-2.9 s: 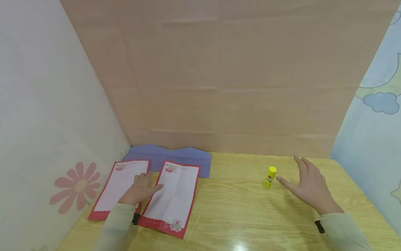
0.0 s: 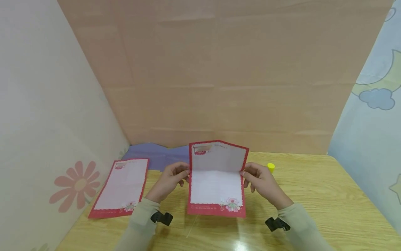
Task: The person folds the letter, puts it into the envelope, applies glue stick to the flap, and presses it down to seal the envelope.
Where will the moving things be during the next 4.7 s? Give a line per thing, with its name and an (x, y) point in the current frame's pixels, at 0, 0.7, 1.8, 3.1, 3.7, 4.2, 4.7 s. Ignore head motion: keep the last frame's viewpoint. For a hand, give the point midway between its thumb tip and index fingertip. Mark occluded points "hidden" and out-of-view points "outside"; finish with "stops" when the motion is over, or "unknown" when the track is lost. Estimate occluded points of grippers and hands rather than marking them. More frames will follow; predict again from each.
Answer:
red-bordered letter paper with white back: (217, 176) (217, 192) (217, 192) (216, 206) (215, 195) (216, 187) (216, 182)
left hand: (193, 172) (195, 173) (211, 183) (221, 190) (215, 187) (210, 187) (207, 184)
right hand: (243, 175) (242, 175) (231, 177) (220, 184) (224, 180) (228, 178) (233, 175)

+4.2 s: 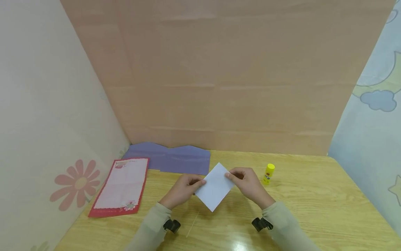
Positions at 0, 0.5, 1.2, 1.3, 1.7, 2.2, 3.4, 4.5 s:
red-bordered letter paper with white back: (216, 187) (216, 181) (218, 182) (217, 184) (213, 181) (220, 178) (225, 183) (227, 183)
purple envelope: (187, 160) (187, 160) (187, 160) (187, 160) (187, 160) (187, 160) (192, 165) (213, 192)
left hand: (210, 186) (207, 184) (205, 186) (207, 186) (208, 178) (210, 183) (192, 183) (212, 215)
right hand: (228, 177) (233, 175) (236, 176) (234, 177) (230, 180) (234, 175) (238, 178) (240, 178)

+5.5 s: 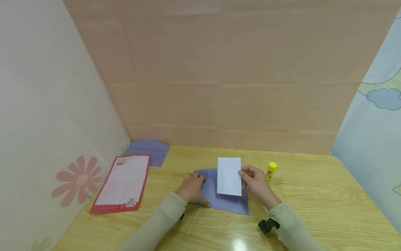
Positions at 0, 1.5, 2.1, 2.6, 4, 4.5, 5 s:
red-bordered letter paper with white back: (229, 176) (225, 174) (219, 176) (227, 170) (230, 163) hidden hidden
purple envelope: (219, 195) (226, 194) (224, 193) (226, 188) (226, 180) stops
left hand: (210, 196) (212, 195) (213, 194) (215, 180) (210, 172) stops
right hand: (243, 173) (238, 171) (228, 178) (234, 176) (237, 170) (235, 171) (234, 171)

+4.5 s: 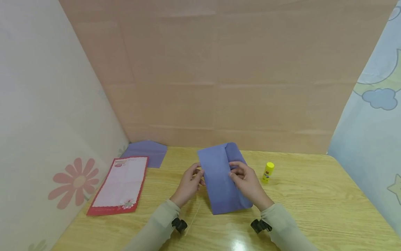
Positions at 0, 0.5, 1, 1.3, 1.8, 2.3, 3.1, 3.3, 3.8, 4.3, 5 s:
purple envelope: (223, 178) (223, 178) (224, 179) (224, 180) (226, 193) (224, 200) (219, 191) (219, 192) (220, 191) (221, 187) (219, 187)
left hand: (207, 169) (207, 170) (206, 170) (207, 174) (200, 172) (204, 182) (195, 183) (196, 183) (205, 202) (207, 202) (204, 196)
right hand: (232, 171) (231, 171) (231, 171) (231, 170) (228, 181) (222, 192) (232, 179) (233, 181) (236, 192) (237, 190) (274, 164)

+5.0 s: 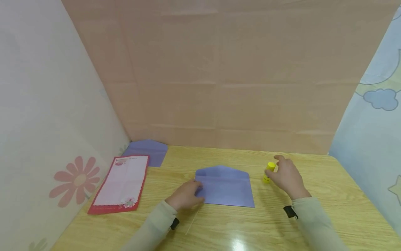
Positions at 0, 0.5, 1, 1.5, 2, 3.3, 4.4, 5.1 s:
yellow glue stick: (268, 175) (268, 174) (253, 168) (225, 185) (221, 185) (219, 180) (227, 180) (213, 169)
yellow glue stick cap: (271, 165) (270, 166) (251, 159) (218, 174) (213, 172) hidden (182, 179) (182, 182)
left hand: (206, 196) (208, 195) (218, 187) (223, 175) (221, 175) (218, 174) (185, 182) (206, 197)
right hand: (275, 165) (272, 177) (254, 173) (225, 189) (221, 191) (225, 189) (227, 184) (213, 173)

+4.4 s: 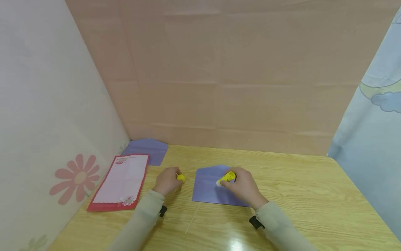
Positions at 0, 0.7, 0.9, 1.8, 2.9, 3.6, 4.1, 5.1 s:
yellow glue stick: (226, 178) (211, 168) (206, 169) (209, 174) (240, 176) (253, 166) (250, 165) (241, 170)
left hand: (184, 181) (205, 196) (211, 204) (211, 206) (209, 205) (209, 205) (197, 186) (184, 182)
right hand: (226, 183) (212, 171) (206, 170) (209, 176) (242, 176) (254, 169) (257, 171) (244, 170)

